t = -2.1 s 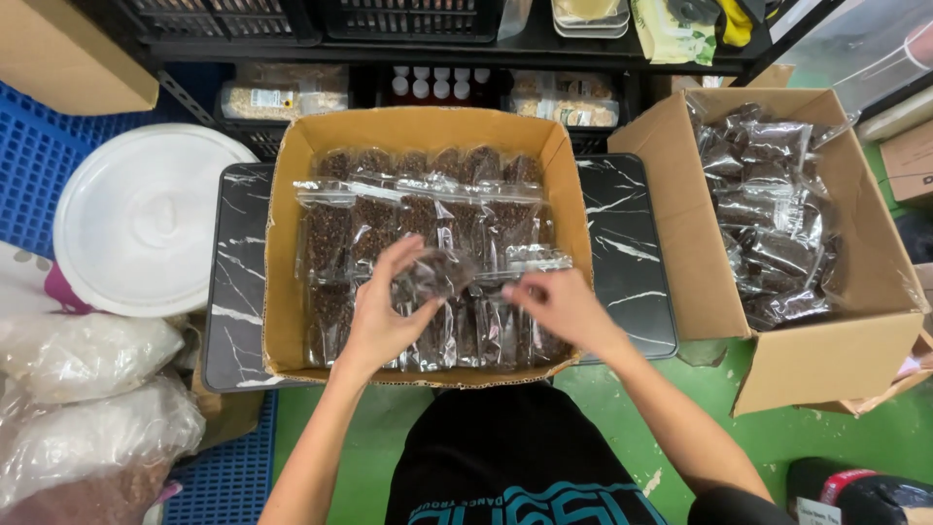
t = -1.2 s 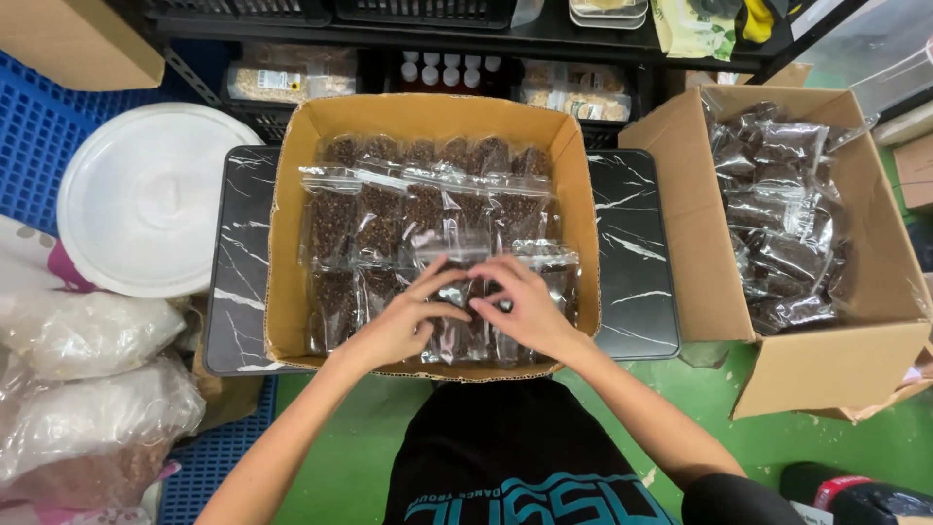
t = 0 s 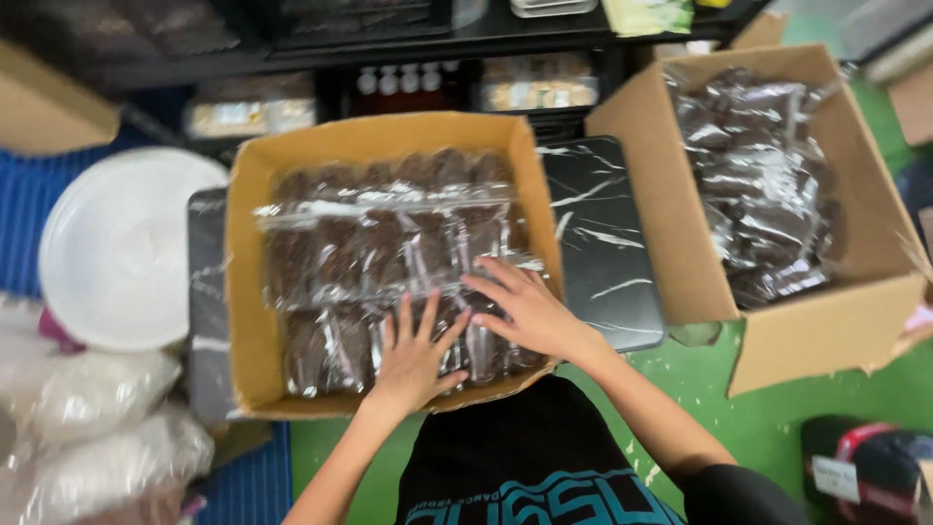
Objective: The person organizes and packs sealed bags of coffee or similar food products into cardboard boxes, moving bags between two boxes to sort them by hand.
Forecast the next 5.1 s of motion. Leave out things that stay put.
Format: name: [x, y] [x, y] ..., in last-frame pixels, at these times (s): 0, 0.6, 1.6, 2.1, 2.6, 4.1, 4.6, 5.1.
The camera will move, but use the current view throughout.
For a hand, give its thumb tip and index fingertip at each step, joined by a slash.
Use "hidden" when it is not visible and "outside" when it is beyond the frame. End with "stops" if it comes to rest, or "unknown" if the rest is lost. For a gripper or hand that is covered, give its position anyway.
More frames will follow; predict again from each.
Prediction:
clear zip bag of dark beans: hidden hidden [754, 214] [781, 219] [805, 247] outside [569, 163] [324, 343]
clear zip bag of dark beans: hidden hidden [741, 169] [760, 179] [783, 207] [868, 132] [426, 140] [106, 388]
left hand: [464, 375]/[466, 315] [714, 226]/[712, 212] [762, 162]/[707, 161] [791, 172]/[749, 181] [810, 170]/[786, 194] [873, 162]/[827, 88] [428, 170]/[355, 101] [140, 409]/[68, 377]
right hand: [476, 318]/[465, 279] [756, 240]/[751, 229] [771, 195]/[772, 235] [809, 202]/[789, 233] [833, 228]/[814, 233] outside [590, 159]/[592, 131] [298, 344]/[326, 301]

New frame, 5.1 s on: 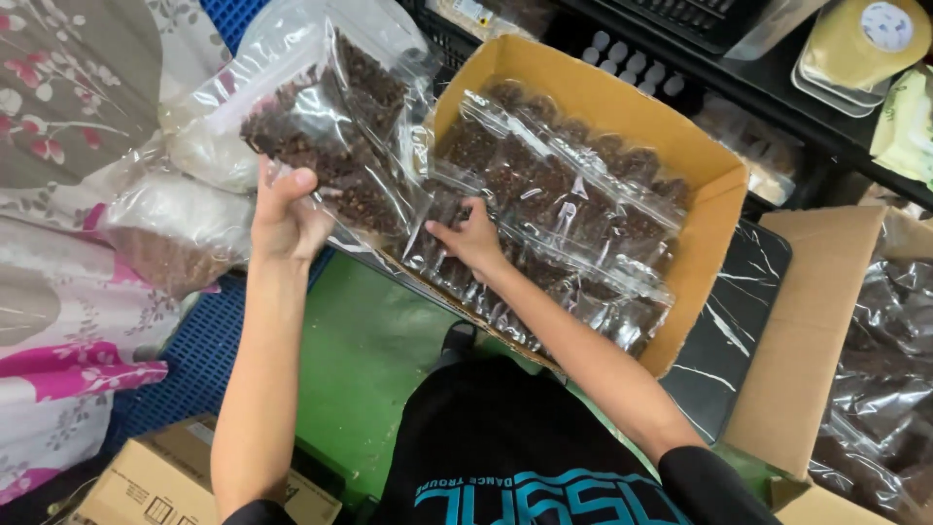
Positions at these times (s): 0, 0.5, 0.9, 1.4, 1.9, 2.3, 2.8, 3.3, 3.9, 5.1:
clear zip bag of dark beans: [376, 95] [489, 145] [534, 143] [550, 220] [470, 238] [476, 241] [470, 247] [470, 247] [470, 247] hidden
clear zip bag of dark beans: [357, 168] [444, 204] [498, 173] [450, 176] [418, 151] [402, 155] [407, 156] [479, 172] [580, 199] [472, 250]
clear zip bag of dark beans: [306, 139] [392, 155] [455, 181] [394, 212] [373, 203] [362, 206] [367, 205] [432, 212] [385, 204] [351, 205]
left hand: [316, 172]/[288, 110] [393, 187]/[412, 152] [453, 177]/[479, 152] [387, 210]/[403, 168] [357, 212]/[369, 182] [344, 213]/[356, 200] [353, 206]/[362, 190] [418, 211]/[416, 171] [367, 197]/[364, 170] [317, 198]/[316, 167]
right hand: [428, 218]/[462, 203] [519, 208]/[519, 162] [533, 184]/[563, 139] [578, 172]/[553, 154] [471, 200]/[501, 186] [473, 202]/[480, 158] [415, 225]/[426, 206] [517, 177]/[504, 161] [627, 145]/[631, 160] [419, 218]/[439, 171]

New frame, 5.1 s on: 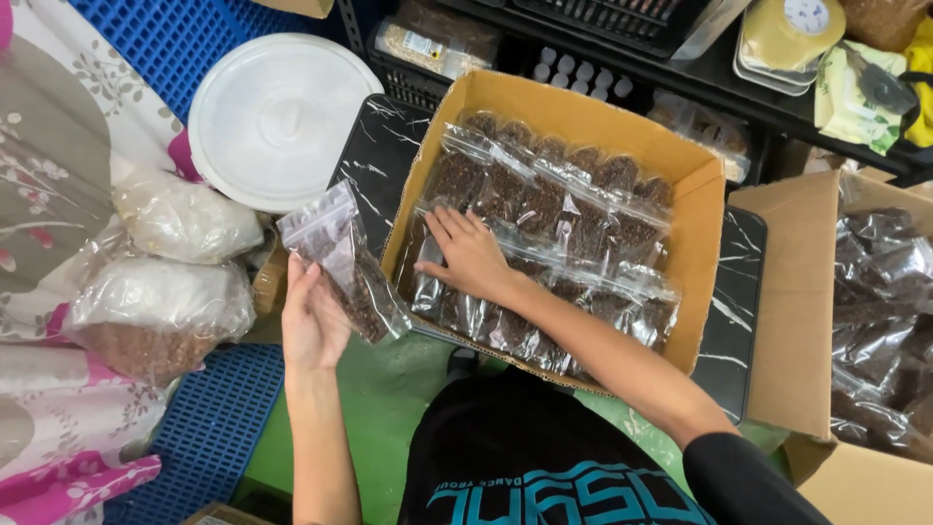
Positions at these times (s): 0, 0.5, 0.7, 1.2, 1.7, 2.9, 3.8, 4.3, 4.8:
clear zip bag of dark beans: [347, 265] [407, 182] [484, 168] [466, 139] [477, 134] stops
clear zip bag of dark beans: hidden hidden hidden hidden hidden hidden outside [917, 309] [732, 268]
clear zip bag of dark beans: hidden hidden hidden hidden hidden hidden outside [754, 247] [558, 209]
clear zip bag of dark beans: hidden hidden hidden hidden hidden hidden [857, 313] [718, 338] [601, 353]
left hand: [311, 264]/[303, 233] [411, 191]/[370, 171] [497, 220]/[467, 193] [498, 217]/[496, 193] [569, 192]/[556, 156] [754, 348]/[785, 357] [906, 284]/[883, 253] [713, 279]/[723, 260] [550, 290]/[565, 241]
right hand: [416, 263]/[426, 213] [489, 197]/[453, 213] [514, 154]/[520, 159] [472, 123]/[506, 95] [640, 140]/[643, 122] [783, 422]/[795, 376] outside [878, 325]/[870, 310] [722, 277]/[701, 265]

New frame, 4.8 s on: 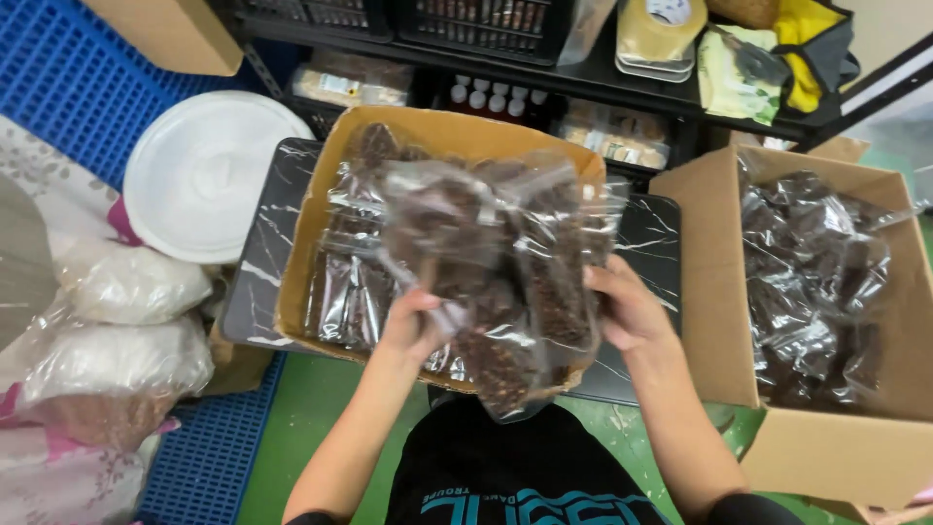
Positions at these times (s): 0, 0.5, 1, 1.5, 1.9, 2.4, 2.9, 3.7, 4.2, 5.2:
clear zip bag of dark beans: [554, 262] [467, 270] [411, 264] [426, 209] [398, 180] [396, 168] stops
clear zip bag of dark beans: hidden [418, 261] [408, 307] [408, 307] [408, 307] [407, 286] [442, 192] [450, 173] [468, 166] [445, 175]
clear zip bag of dark beans: [437, 226] [307, 255] [263, 286] [320, 292] [320, 299] [320, 288] [364, 293] [357, 289] [355, 290] [324, 297]
clear zip bag of dark beans: [499, 357] [394, 344] [350, 357] [366, 369] [376, 374] [370, 364] [384, 378] [382, 370] stops
left hand: [439, 305]/[453, 254] [319, 306]/[339, 282] [279, 332]/[289, 313] [315, 340]/[322, 319] [321, 347]/[329, 332] [318, 342]/[324, 335] [343, 345]/[340, 334] [340, 337]/[340, 329] [337, 337]/[336, 324] [323, 346]/[325, 346]
right hand: [574, 270]/[558, 261] [490, 270]/[487, 269] [456, 311]/[450, 270] [483, 215]/[448, 194] [456, 204]/[412, 192] [430, 259]/[453, 259] [459, 153]/[459, 151] [454, 164]/[467, 148] [474, 165]/[487, 136] [440, 163]/[455, 143]

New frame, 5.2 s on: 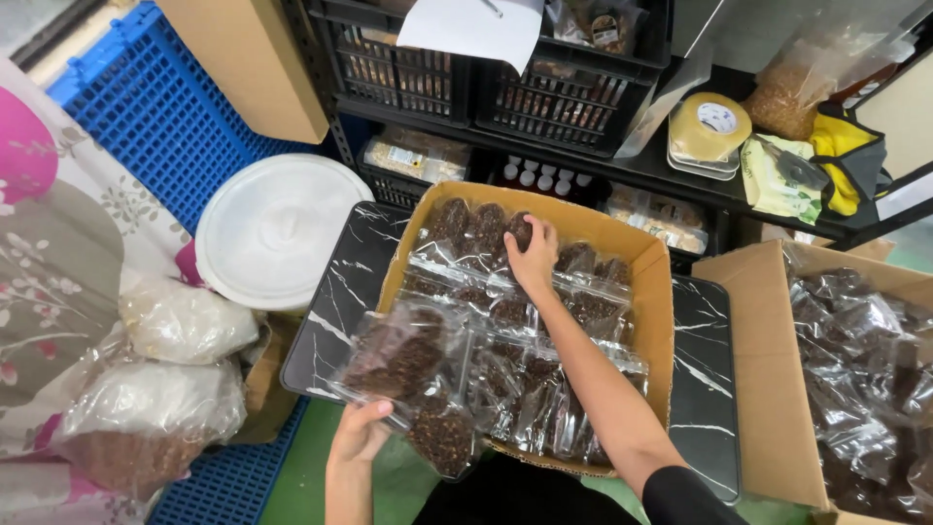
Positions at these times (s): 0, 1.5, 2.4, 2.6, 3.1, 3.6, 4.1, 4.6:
clear zip bag of dark beans: hidden [598, 274] [548, 252] stops
clear zip bag of dark beans: hidden [430, 362] [444, 355] [457, 348] [500, 340] [557, 299] [578, 268] [577, 260]
clear zip bag of dark beans: [397, 354] [356, 362] [380, 348] [405, 336] [430, 321] [469, 314] [472, 310] [488, 315]
clear zip bag of dark beans: [442, 433] [415, 427] [432, 427] [452, 417] [473, 421] [486, 404] [478, 396] [476, 406]
left hand: [391, 404]/[393, 403] [359, 407]/[356, 397] [378, 394]/[379, 390] [402, 384]/[404, 361] [420, 373]/[420, 372] [452, 353]/[455, 320] [448, 351]/[440, 317] [478, 356]/[446, 317]
right hand: [508, 235]/[523, 218] [582, 284]/[604, 237] [535, 259]/[562, 238] [539, 257]/[566, 234] [561, 319]/[510, 326] [587, 292]/[554, 283] [561, 261]/[587, 243] [563, 285]/[575, 239]

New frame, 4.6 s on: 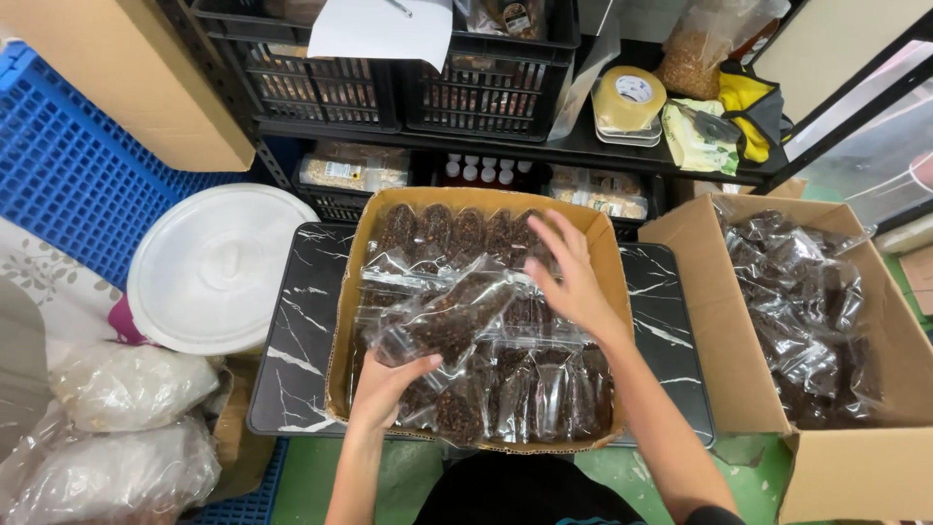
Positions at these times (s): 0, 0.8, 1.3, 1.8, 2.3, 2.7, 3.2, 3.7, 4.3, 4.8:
clear zip bag of dark beans: [452, 314] [538, 286] [571, 252] stops
clear zip bag of dark beans: [456, 405] [471, 379] [479, 364] [452, 358] [421, 346] [431, 285] [388, 303] [373, 290] [387, 274] [381, 283]
clear zip bag of dark beans: hidden [471, 322] [412, 312] [388, 317] [326, 320] [275, 318] [296, 333] [298, 343] [274, 366] [310, 352]
left hand: [449, 356]/[412, 323] [508, 355]/[487, 327] [431, 329]/[425, 310] [406, 335]/[395, 306] [351, 331]/[331, 307] [270, 285]/[224, 277] [282, 325]/[261, 319] [279, 326]/[264, 318] [244, 351]/[238, 328] [288, 334]/[280, 315]
right hand: [520, 271]/[524, 224] [535, 265]/[568, 243] [556, 257]/[572, 225] [519, 245]/[531, 210] [501, 250]/[517, 216] [406, 292]/[427, 227] [382, 316]/[400, 281] [382, 278]/[400, 240] [407, 255]/[423, 224] [399, 268]/[398, 250]

